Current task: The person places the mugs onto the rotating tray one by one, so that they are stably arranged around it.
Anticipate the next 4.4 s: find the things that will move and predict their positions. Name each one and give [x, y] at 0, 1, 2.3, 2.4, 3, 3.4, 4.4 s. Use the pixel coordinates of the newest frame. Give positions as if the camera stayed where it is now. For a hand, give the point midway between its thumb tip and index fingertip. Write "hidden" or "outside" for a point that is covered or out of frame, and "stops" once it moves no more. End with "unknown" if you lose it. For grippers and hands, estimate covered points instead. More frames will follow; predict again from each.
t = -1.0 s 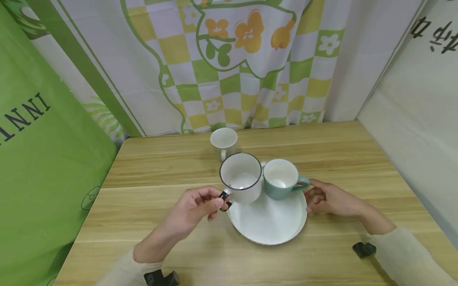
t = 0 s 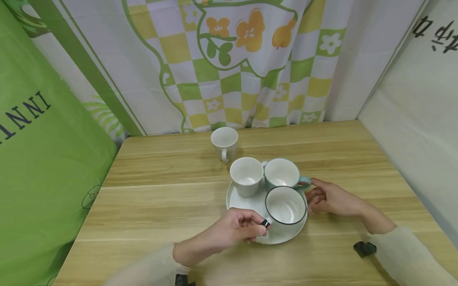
left hand: [268, 229] [279, 232] [280, 235] [279, 234] [262, 219] [249, 213] [221, 182]

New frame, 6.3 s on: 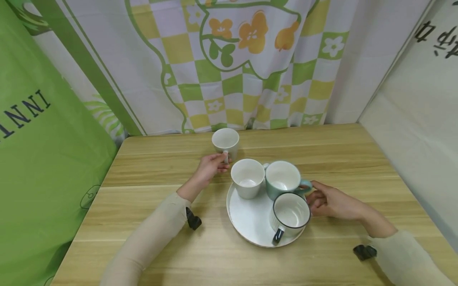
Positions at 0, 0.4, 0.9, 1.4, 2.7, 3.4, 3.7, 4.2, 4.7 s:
plain white mug: [226, 144] [226, 144] [226, 144] [226, 144] [219, 146] [213, 151] [213, 153] [211, 162] [212, 173]
left hand: [232, 156] [232, 155] [232, 155] [230, 156] [220, 160] [212, 167] [210, 172] [206, 183] [204, 198]

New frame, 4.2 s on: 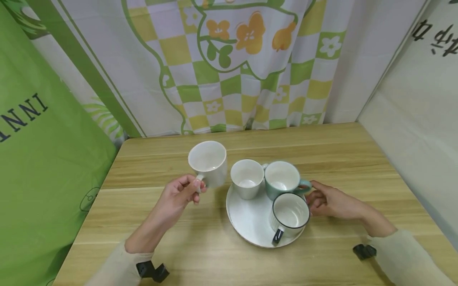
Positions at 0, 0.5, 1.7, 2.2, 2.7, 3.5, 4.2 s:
plain white mug: [209, 163] [210, 174] [244, 205] [251, 208] stops
left hand: [205, 184] [203, 199] [232, 231] [239, 233] [242, 234] [242, 233] [238, 228]

